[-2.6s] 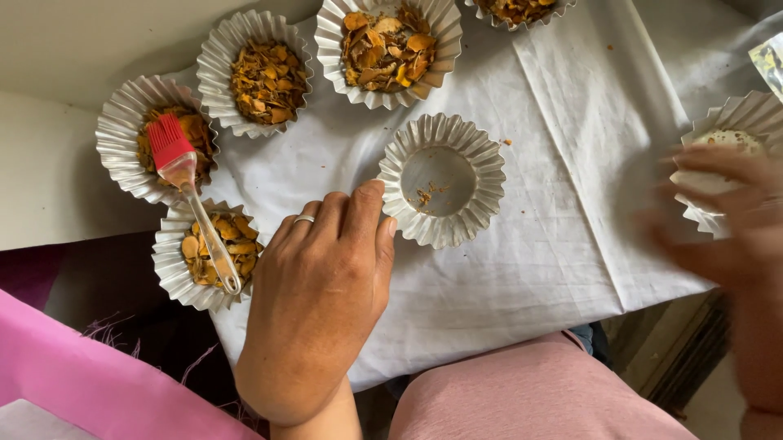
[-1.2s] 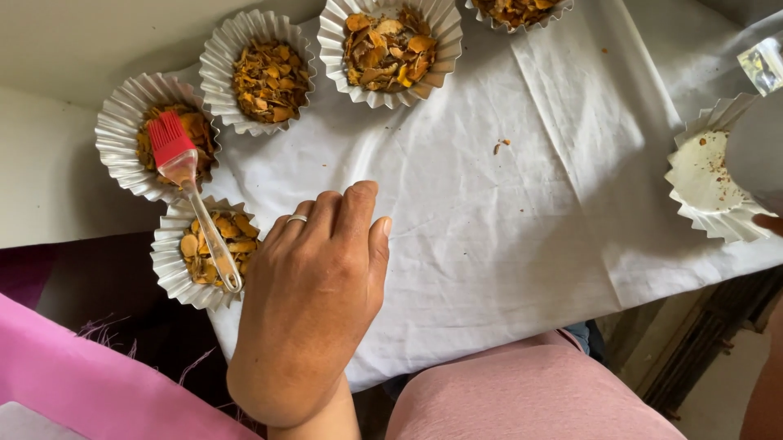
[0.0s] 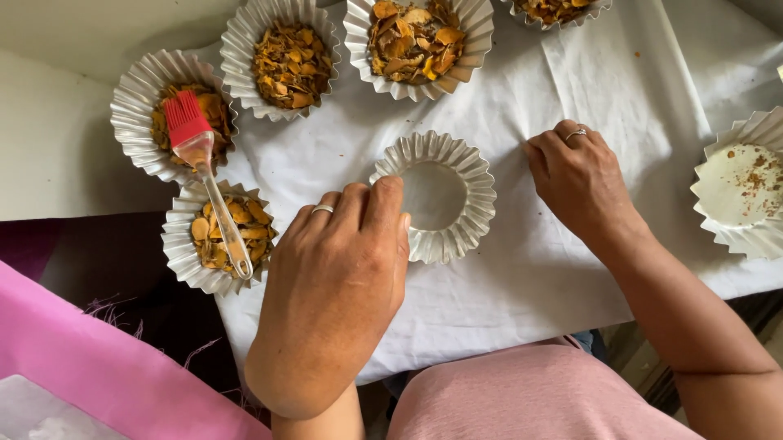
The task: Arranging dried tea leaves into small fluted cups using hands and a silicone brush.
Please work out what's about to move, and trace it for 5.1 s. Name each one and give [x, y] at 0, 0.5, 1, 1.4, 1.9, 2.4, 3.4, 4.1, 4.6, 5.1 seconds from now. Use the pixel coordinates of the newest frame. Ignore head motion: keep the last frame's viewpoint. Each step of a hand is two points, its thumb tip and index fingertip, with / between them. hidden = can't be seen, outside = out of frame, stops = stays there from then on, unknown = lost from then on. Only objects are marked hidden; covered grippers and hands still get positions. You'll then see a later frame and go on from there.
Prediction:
fluted metal cup: [433, 197] [433, 197] [433, 197] [433, 197] [433, 197] [433, 197] [501, 190] [536, 168] [518, 183] [451, 167]
left hand: [398, 217]/[390, 194] [378, 216]/[370, 193] [325, 213]/[321, 190] [322, 223]/[319, 199] [309, 212]/[314, 185] [282, 220]/[328, 185] [382, 217]/[356, 157] [412, 191]/[379, 134] [416, 178]/[385, 123] [366, 265]/[328, 229]

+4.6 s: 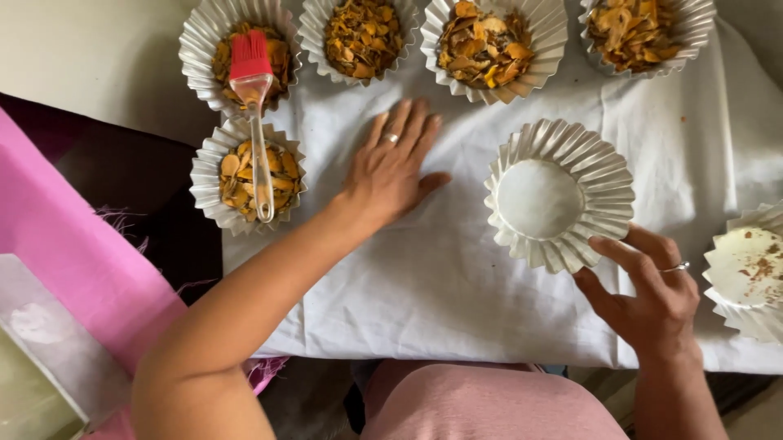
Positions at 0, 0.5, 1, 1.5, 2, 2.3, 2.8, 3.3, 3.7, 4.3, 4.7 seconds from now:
fluted metal cup: [558, 196] [500, 163] [477, 168] [479, 165] [472, 165] [448, 167] [445, 155] stops
fluted metal cup of dried leaves: [644, 29] [644, 29] [644, 29] [644, 29] [644, 40] [601, 132] [595, 141] [574, 148] stops
red silicone brush with clear handle: [257, 123] [257, 123] [257, 123] [257, 123] [257, 123] [257, 123] [257, 123] [254, 112] [256, 103] [273, 99] [310, 147]
left hand: [452, 173]/[436, 115] [382, 242]/[357, 197] [433, 202]/[411, 170] [474, 225]/[448, 203] [451, 234]/[461, 223] [433, 235]/[441, 229] [433, 225]/[440, 209] [269, 123]/[245, 92] [265, 131]/[252, 86] [261, 108]/[298, 87] [358, 154]/[360, 118]
right hand: [579, 259]/[600, 244] [531, 225]/[541, 200] [518, 226]/[517, 182] [582, 172]/[608, 127] [615, 103]/[627, 98] [586, 212]/[589, 196] [603, 200]/[603, 182] [547, 166]/[561, 150] [542, 179]/[560, 168] [577, 154]/[573, 137] [583, 153]/[578, 140]

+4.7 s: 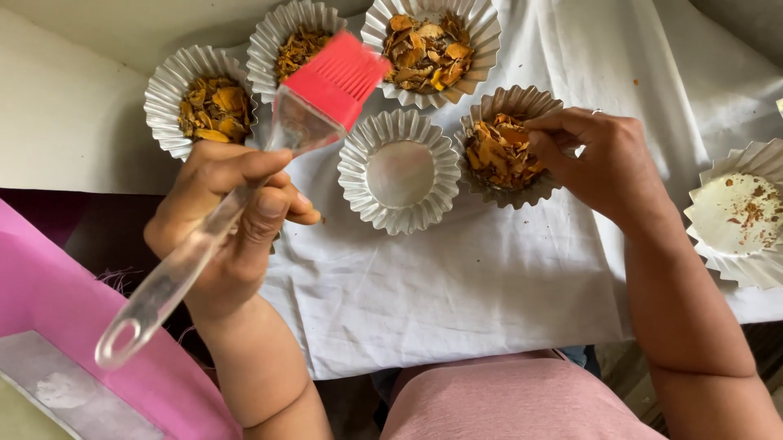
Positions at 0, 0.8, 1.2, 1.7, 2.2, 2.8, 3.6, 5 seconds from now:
red silicone brush with clear handle: [245, 196] [278, 227] [323, 193] [262, 146] [299, 202] [345, 218] [347, 230] [340, 231]
curved orange dried leaf piece: hidden [443, 123] [422, 143] [405, 159] [403, 173] hidden hidden hidden
orange dried leaf piece: hidden hidden hidden hidden hidden [489, 134] [471, 148] hidden
left hand: [277, 197]/[280, 162] [320, 166]/[332, 154] [385, 155]/[380, 143] [310, 123]/[318, 130] [305, 187]/[319, 175] [363, 205]/[357, 187] [370, 209]/[364, 195] [356, 207]/[358, 193]
right hand: [534, 138]/[527, 127] [481, 137]/[487, 92] [470, 142]/[464, 76] [432, 160]/[421, 147] [491, 147]/[517, 130] [499, 140]/[504, 132] [502, 149]/[510, 146] [503, 139]/[504, 136]

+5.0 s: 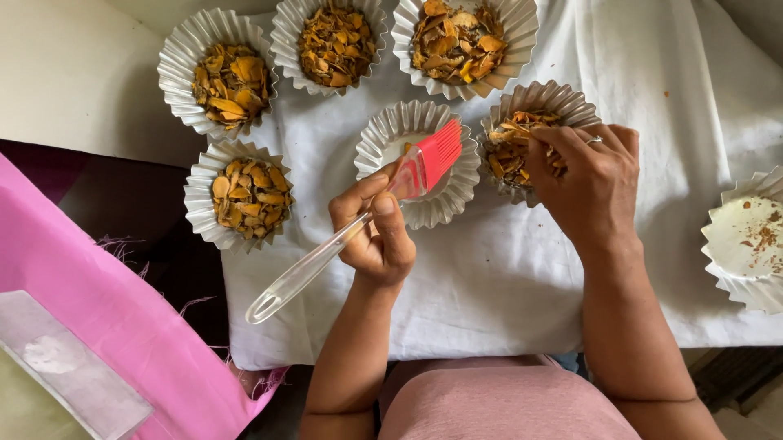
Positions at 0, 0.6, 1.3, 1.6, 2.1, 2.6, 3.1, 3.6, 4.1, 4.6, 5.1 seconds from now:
red silicone brush with clear handle: [362, 220] [367, 223] [398, 230] [342, 235] [363, 227] [364, 225] [372, 231] [339, 224] [344, 203] [383, 226] [426, 250]
long orange dried leaf piece: hidden [527, 120] [473, 147] [446, 163] [427, 200] stops
narrow orange-brown dried leaf piece: hidden hidden hidden hidden hidden [561, 127] [526, 154] [479, 157] [388, 153] stops
left hand: [381, 197]/[383, 182] [392, 206]/[383, 186] [427, 212]/[425, 200] [344, 232]/[348, 214] [378, 210]/[379, 193] [384, 212]/[376, 194] [385, 214]/[387, 200] [346, 209]/[351, 192] [361, 186]/[367, 173] [403, 222]/[399, 196] [458, 245]/[452, 219]
right hand: [531, 141]/[532, 138] [547, 141]/[551, 110] [499, 174]/[516, 146] [463, 185]/[464, 178] [522, 147]/[536, 124] [569, 119]/[567, 117] [552, 140]/[540, 133] [489, 168]/[478, 148] [524, 150]/[539, 124] [522, 162]/[526, 145] [522, 168]/[515, 158]

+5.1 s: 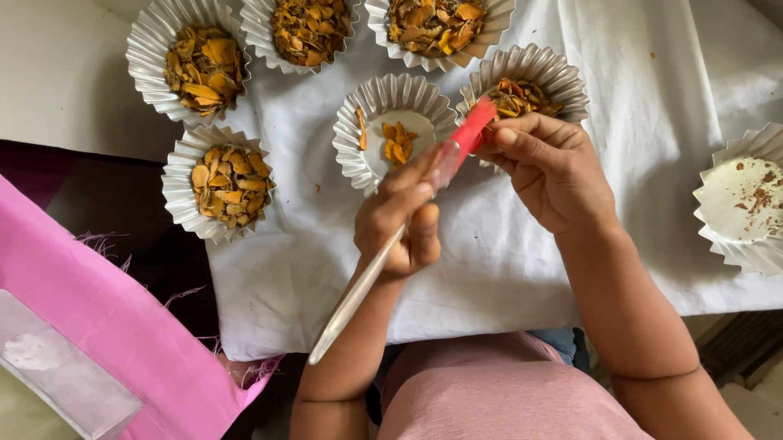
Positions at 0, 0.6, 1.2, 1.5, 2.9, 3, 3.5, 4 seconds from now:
red silicone brush with clear handle: [404, 222] [312, 201] [324, 204] [339, 206] [312, 177] [311, 174] [319, 165] [341, 169]
left hand: [435, 215]/[430, 190] [308, 197]/[312, 176] [339, 190]/[336, 170] [358, 190]/[355, 168] [312, 170]/[312, 150] [306, 165]/[309, 150] [315, 160]/[318, 143] [373, 156]/[347, 144]
right hand: [504, 139]/[497, 129] [487, 132]/[483, 109] [521, 112]/[521, 113] [527, 114]/[522, 111] [520, 103]/[527, 80] [501, 119]/[514, 92] [531, 117]/[536, 121] [528, 113]/[543, 90]

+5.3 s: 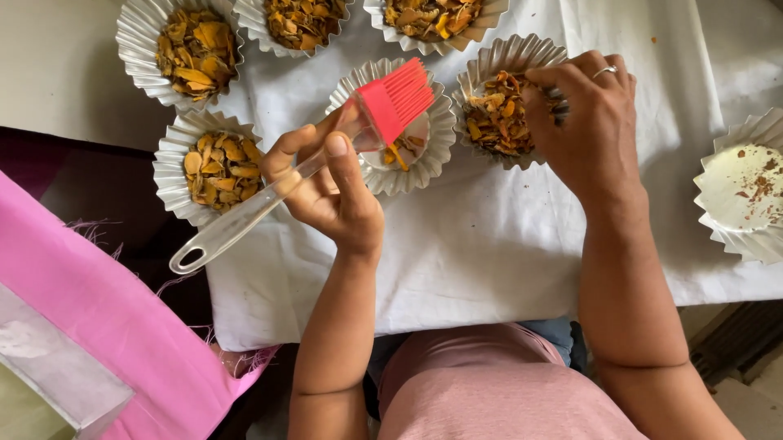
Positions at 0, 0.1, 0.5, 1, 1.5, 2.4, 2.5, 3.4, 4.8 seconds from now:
red silicone brush with clear handle: [308, 166] [309, 168] [317, 170] [389, 187] [348, 186] [326, 172] [327, 172] [354, 186] [331, 178]
small dried leaf piece: hidden hidden hidden [513, 114] [472, 126] hidden hidden hidden hidden
left hand: [336, 142]/[312, 134] [340, 143]/[316, 136] [351, 143]/[327, 134] [433, 168]/[406, 155] [394, 155]/[371, 147] [356, 145]/[334, 136] [358, 147]/[336, 138] [391, 165]/[367, 159] [365, 149]/[339, 143]
right hand: [532, 88]/[530, 80] [503, 113]/[514, 101] [503, 106]/[506, 108] [511, 109]/[509, 109] [493, 118]/[493, 117] [550, 111]/[568, 116] [551, 113]/[566, 121] [524, 104]/[546, 116] [545, 91]/[552, 58]

